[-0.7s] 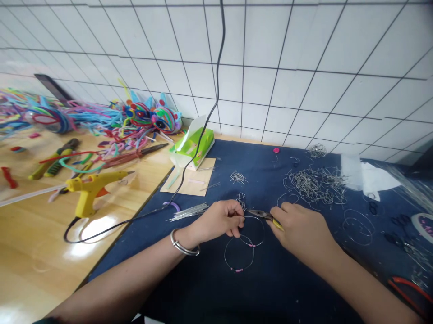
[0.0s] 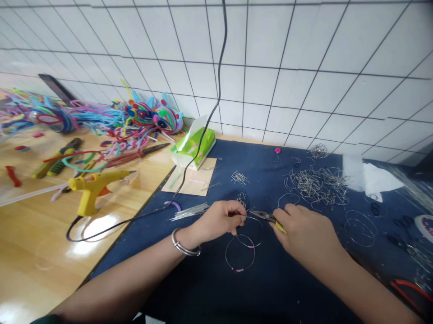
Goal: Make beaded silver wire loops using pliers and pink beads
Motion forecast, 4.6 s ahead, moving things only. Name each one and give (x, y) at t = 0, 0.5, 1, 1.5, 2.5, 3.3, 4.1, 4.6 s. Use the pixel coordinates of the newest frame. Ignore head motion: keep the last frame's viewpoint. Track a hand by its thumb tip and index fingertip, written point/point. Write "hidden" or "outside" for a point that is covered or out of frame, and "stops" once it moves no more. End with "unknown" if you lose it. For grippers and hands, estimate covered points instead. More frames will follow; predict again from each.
yellow-handled pliers: (272, 220) (281, 220) (276, 216) (273, 220) (271, 216) (272, 214) (270, 216) (269, 219)
silver wire loop with pink beads: (250, 232) (247, 233) (247, 239) (246, 245) (248, 239) (250, 229) (246, 234) (245, 237)
left hand: (242, 219)/(246, 220) (243, 216)/(245, 222) (247, 219)/(247, 224) (249, 224)/(247, 230) (245, 220)/(247, 220) (245, 213)/(246, 213) (245, 216)/(244, 217) (244, 219)/(241, 222)
right hand: (278, 221)/(282, 224) (282, 226)/(283, 222) (274, 223)/(273, 219) (271, 224)/(271, 221) (269, 223)/(269, 221) (269, 219)/(269, 219) (266, 222)/(266, 222) (268, 225)/(266, 219)

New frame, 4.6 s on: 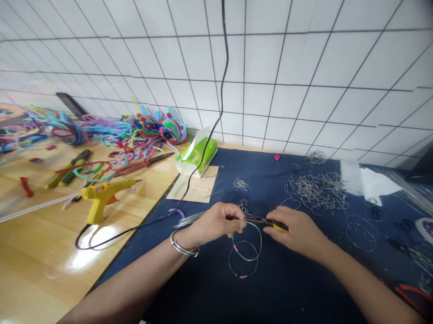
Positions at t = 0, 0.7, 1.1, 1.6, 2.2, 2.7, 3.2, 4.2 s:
yellow-handled pliers: (270, 223) (279, 212) (274, 221) (272, 224) (270, 225) (270, 228) (271, 228) (271, 224)
silver wire loop with pink beads: (248, 241) (246, 233) (246, 239) (246, 242) (247, 247) (246, 251) (245, 252) (247, 241)
left hand: (246, 224)/(244, 227) (241, 219)/(243, 221) (244, 223)/(245, 227) (244, 226)/(245, 231) (242, 231)/(244, 236) (245, 234)/(245, 238) (244, 233)/(245, 237) (245, 225)/(244, 227)
right hand: (269, 229)/(268, 224) (281, 218)/(278, 212) (275, 225)/(274, 219) (276, 226)/(274, 221) (276, 226)/(274, 220) (275, 228)/(272, 223) (276, 228)/(273, 224) (273, 225)/(271, 221)

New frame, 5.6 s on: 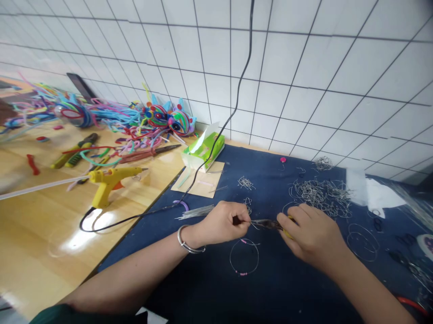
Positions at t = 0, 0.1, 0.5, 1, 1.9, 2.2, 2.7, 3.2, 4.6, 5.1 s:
silver wire loop with pink beads: (248, 232) (247, 232) (249, 235) (249, 237) (253, 234) (251, 223) (253, 222) (254, 235) (248, 229) (249, 232)
left hand: (244, 223)/(247, 227) (244, 223)/(247, 227) (246, 224)/(247, 227) (247, 225)/(248, 228) (247, 221)/(247, 224) (242, 214)/(245, 218) (243, 214)/(244, 217) (249, 219)/(252, 223) (243, 220)/(246, 223) (248, 223)/(248, 225)

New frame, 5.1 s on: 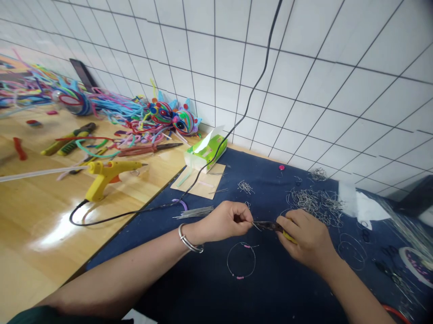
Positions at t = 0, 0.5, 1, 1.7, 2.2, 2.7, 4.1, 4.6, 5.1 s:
silver wire loop with pink beads: (251, 235) (253, 243) (258, 236) (255, 240) (251, 240) (250, 226) (252, 221) (253, 222) (255, 219)
left hand: (250, 226)/(250, 227) (255, 227)/(255, 225) (255, 218)/(258, 219) (254, 222)/(255, 222) (251, 224)/(254, 224) (247, 220)/(249, 224) (247, 218)/(250, 223) (245, 220)/(247, 226) (245, 219)/(251, 223)

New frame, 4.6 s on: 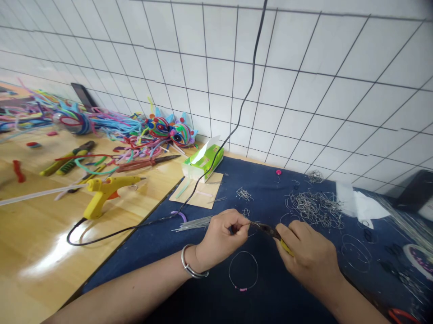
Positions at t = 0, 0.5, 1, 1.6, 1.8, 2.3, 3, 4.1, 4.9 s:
yellow-handled pliers: (275, 234) (279, 231) (277, 233) (276, 231) (275, 232) (280, 224) (272, 242) (267, 229) (266, 231)
silver wire loop with pink beads: (251, 229) (253, 225) (251, 230) (252, 238) (254, 244) (250, 249) (252, 270) (253, 252) (253, 252)
left hand: (244, 227)/(246, 232) (243, 226)/(249, 229) (246, 225)/(250, 231) (252, 227)/(254, 231) (254, 230)/(256, 232) (254, 228)/(253, 232) (262, 249)/(258, 257) (259, 238)/(261, 243) (258, 233)/(254, 239)
right hand: (282, 238)/(278, 229) (279, 234)/(277, 228) (279, 234)/(277, 230) (277, 235)/(273, 231) (275, 235)/(271, 232) (277, 229)/(275, 223) (264, 246)/(266, 250) (263, 237)/(264, 240) (262, 238)/(263, 243)

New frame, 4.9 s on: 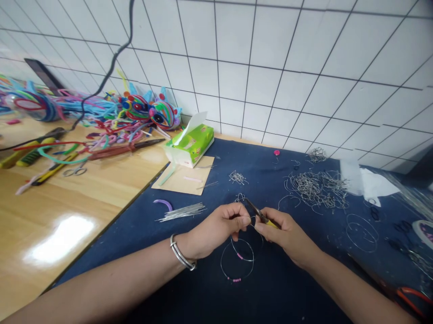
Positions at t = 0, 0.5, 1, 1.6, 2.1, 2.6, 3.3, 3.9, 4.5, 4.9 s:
yellow-handled pliers: (262, 216) (267, 210) (267, 213) (265, 213) (266, 210) (271, 208) (269, 218) (275, 221) (284, 205) (277, 209)
silver wire loop with pink beads: (247, 241) (240, 226) (238, 225) (239, 228) (240, 221) (240, 218) (246, 218) (246, 224) (252, 233) (254, 242)
left hand: (252, 218)/(249, 226) (242, 202)/(240, 209) (241, 201)/(240, 209) (243, 206)/(242, 213) (245, 207)/(249, 213) (234, 194)/(236, 198) (234, 198)/(234, 202) (238, 205)/(236, 205) (244, 210)/(244, 212) (247, 216)/(247, 218)
right hand: (257, 225)/(259, 230) (266, 217)/(264, 218) (264, 219)/(263, 220) (263, 219)/(263, 223) (264, 216)/(264, 221) (261, 220)/(264, 211) (250, 233)/(263, 214) (263, 227)/(268, 212) (270, 220)/(274, 201) (265, 227)/(269, 205)

